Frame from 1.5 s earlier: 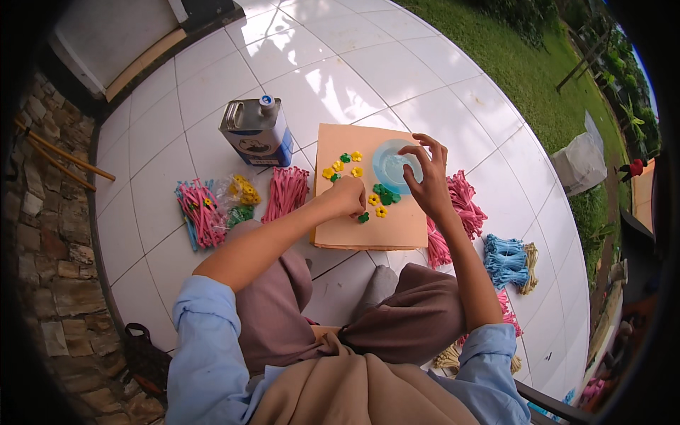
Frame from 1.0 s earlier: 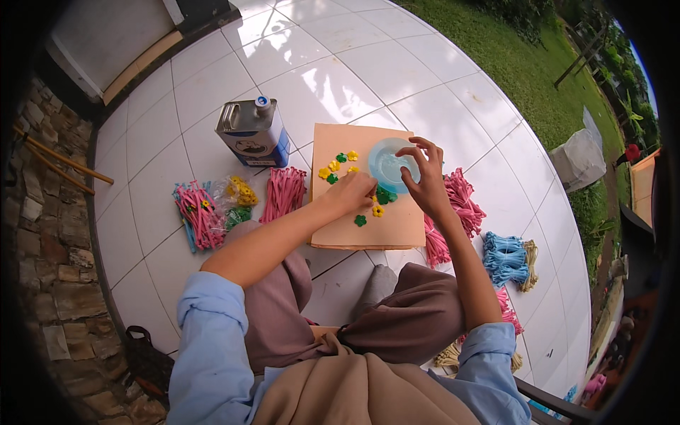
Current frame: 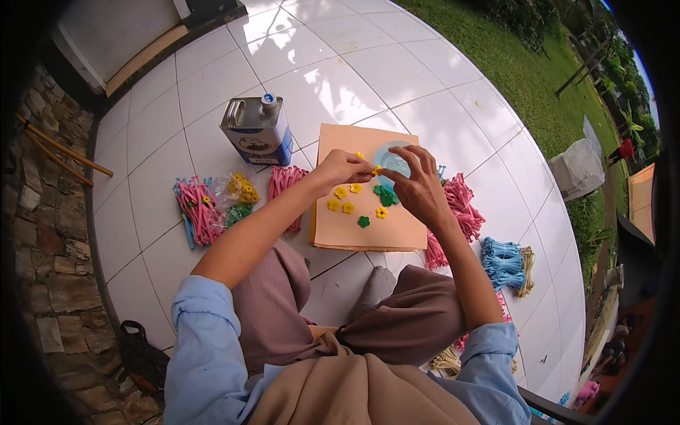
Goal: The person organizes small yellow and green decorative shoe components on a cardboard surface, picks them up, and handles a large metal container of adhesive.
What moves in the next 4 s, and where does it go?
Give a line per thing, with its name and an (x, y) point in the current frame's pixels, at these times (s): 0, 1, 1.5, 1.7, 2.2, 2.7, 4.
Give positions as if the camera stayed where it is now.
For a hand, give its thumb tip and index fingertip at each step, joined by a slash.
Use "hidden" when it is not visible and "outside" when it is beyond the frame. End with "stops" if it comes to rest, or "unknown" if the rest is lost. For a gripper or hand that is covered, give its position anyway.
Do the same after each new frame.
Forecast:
small yellow flower ornament: (376, 170) (363, 198) stops
small yellow flower ornament: (381, 212) (381, 212) (381, 212) (382, 211) (404, 172) (399, 165) (379, 213)
left hand: (372, 165)/(371, 169) (363, 188)/(359, 185) (375, 199)/(370, 194) (379, 212)/(375, 206) (390, 174)/(390, 169) (385, 168)/(384, 167) (376, 180)/(370, 170)
right hand: (399, 185)/(385, 173) (380, 193)/(397, 161) (393, 183)/(399, 165) (407, 191)/(405, 176) (426, 174)/(419, 164) (421, 176)/(409, 167) (402, 175)/(400, 159)

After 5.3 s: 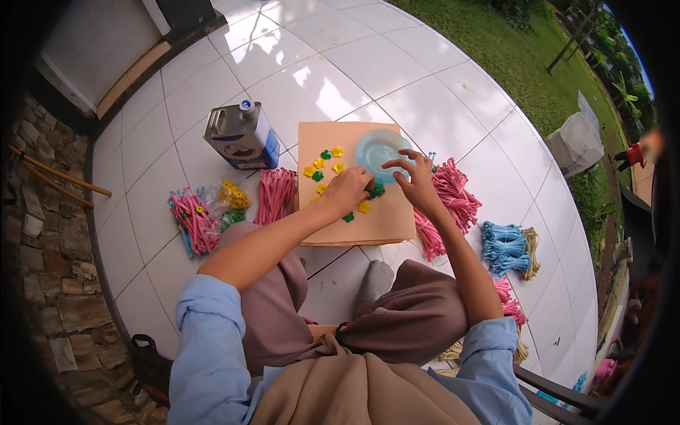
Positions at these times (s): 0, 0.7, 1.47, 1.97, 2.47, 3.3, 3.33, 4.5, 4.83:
small green flower ornament: (371, 189) (370, 163) (369, 159) (370, 157) (349, 178) stops
left hand: (368, 193)/(366, 185) (363, 160)/(363, 161) (363, 157)/(366, 159) (363, 154)/(367, 156) (348, 176)/(346, 174) (359, 166)/(359, 154) (359, 166)/(358, 154) (359, 183)/(356, 176) (354, 170)/(354, 167)
right hand: (397, 176)/(387, 168) (387, 176)/(377, 165) (383, 173)/(377, 159) (386, 169)/(384, 160) (403, 167)/(397, 152) (390, 169)/(389, 158) (390, 169)/(388, 159) (411, 166)/(404, 156) (400, 168)/(396, 156)

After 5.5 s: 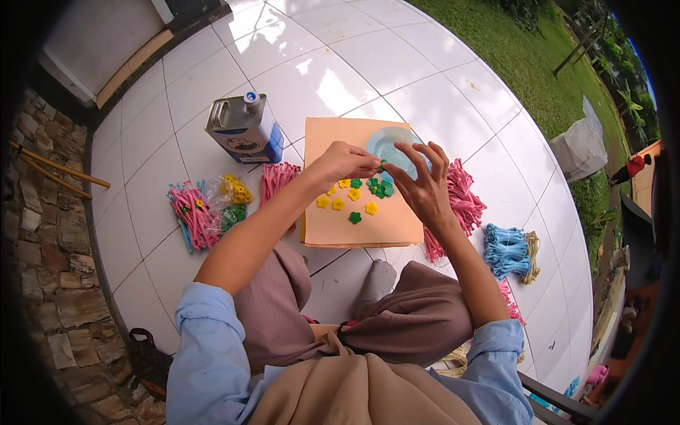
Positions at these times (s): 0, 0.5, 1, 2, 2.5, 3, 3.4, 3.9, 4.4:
small green flower ornament: (382, 165) (387, 166) (367, 162) (373, 155) (371, 154) (374, 151) (377, 155) (378, 159) (368, 193)
left hand: (377, 161)/(377, 163) (378, 162)/(381, 162) (364, 159)/(362, 157) (369, 154)/(368, 153) (366, 152)/(365, 153) (368, 149)/(369, 148) (371, 154)/(373, 151) (372, 158)/(373, 155) (362, 184)/(363, 181)
right hand: (397, 178)/(391, 167) (399, 176)/(399, 168) (393, 170)/(409, 146) (384, 164)/(394, 148) (392, 159)/(390, 154) (393, 163)/(382, 152) (399, 165)/(385, 156) (405, 163)/(392, 153) (409, 162)/(406, 149)

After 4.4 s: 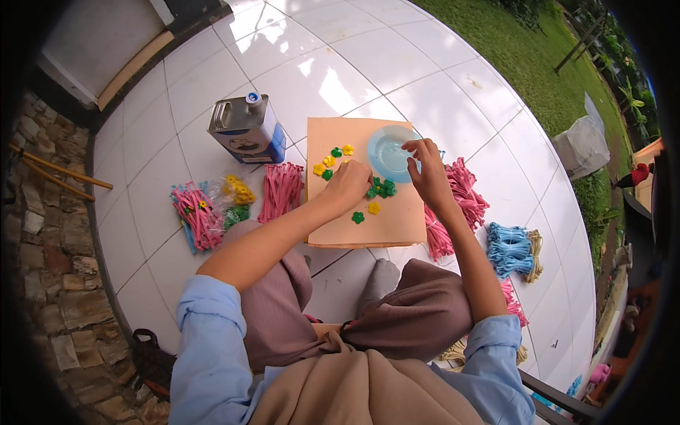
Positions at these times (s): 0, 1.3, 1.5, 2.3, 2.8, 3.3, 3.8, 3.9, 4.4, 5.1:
blue and white metal adhesive can: (248, 130) (248, 130) (248, 130) (248, 130) (248, 130) (248, 130) (248, 130) (248, 130) (250, 132) (222, 102)
round blue and white can cap: (253, 98) (253, 98) (253, 98) (253, 98) (253, 98) (258, 98) (260, 100) (275, 90) (319, 187) (322, 185)
small green flower ornament: (371, 192) (360, 179) (360, 178) (359, 174) (359, 174) hidden hidden hidden hidden hidden
left hand: (366, 184)/(366, 180) (353, 181)/(354, 167) (354, 183)/(355, 167) (304, 130)/(292, 137) (247, 122)/(247, 132) (246, 121)/(228, 107) (260, 117)/(245, 104) (256, 116)/(240, 104) (236, 117)/(220, 121) (197, 75)/(185, 69)
right hand: (412, 161)/(409, 149) (371, 174)/(363, 157) (368, 182)/(361, 158) (367, 166)/(359, 143) (350, 141)/(341, 129) (255, 110)/(259, 81) (270, 109)/(260, 88) (282, 106)/(270, 80) (333, 200)/(315, 165) (248, 138)/(295, 48)

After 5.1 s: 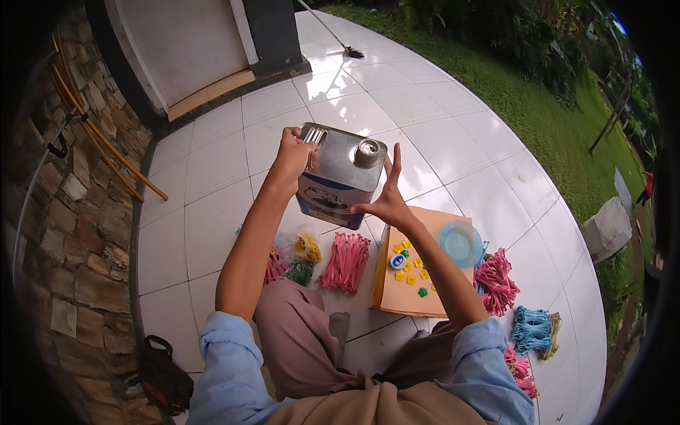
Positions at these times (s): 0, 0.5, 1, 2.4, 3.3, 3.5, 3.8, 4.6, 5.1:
blue and white metal adhesive can: (338, 176) (353, 176) (418, 172) (419, 206) (406, 195) (404, 197) (401, 197) (405, 196) (396, 196)
left hand: (314, 143)/(302, 133) (264, 159)/(249, 160) (345, 194)/(363, 179) (357, 183)/(356, 168) (336, 174)/(342, 167) (331, 181)/(342, 176) (325, 184)/(338, 181) (330, 188)/(344, 182) (324, 190)/(337, 185)
right hand: (349, 211)/(400, 145) (364, 168)/(436, 122) (464, 188)/(514, 168) (439, 260)/(462, 251) (429, 253)/(446, 246) (430, 253)/(449, 239) (431, 251)/(450, 235) (434, 234)/(456, 236) (427, 233)/(449, 233)

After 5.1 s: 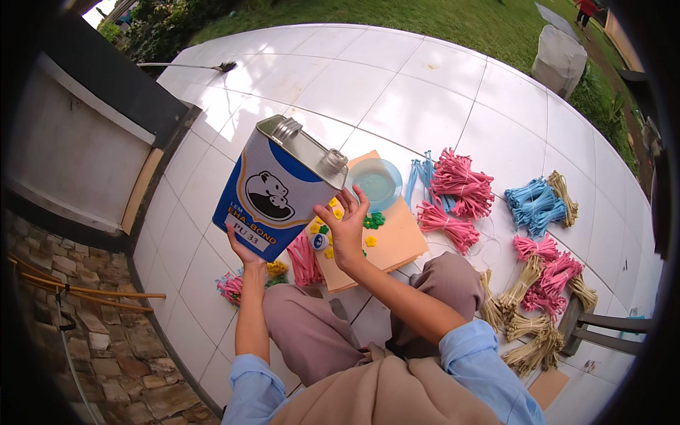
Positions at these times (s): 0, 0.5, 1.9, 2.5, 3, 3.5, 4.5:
blue and white metal adhesive can: (278, 189) (280, 183) (242, 217) (250, 213) stops
left hand: (227, 224)/(240, 208) (241, 220)/(258, 202) (236, 224)/(233, 227) (244, 218)/(238, 220) (245, 217)/(237, 221) (246, 218)/(234, 220) (330, 187)/(326, 180)
right hand: (315, 207)/(353, 185) (289, 191)/(360, 149) (265, 224)/(248, 176) (271, 218)/(256, 175) (274, 212)/(247, 187) (277, 212)/(254, 189) (373, 182)/(359, 173)

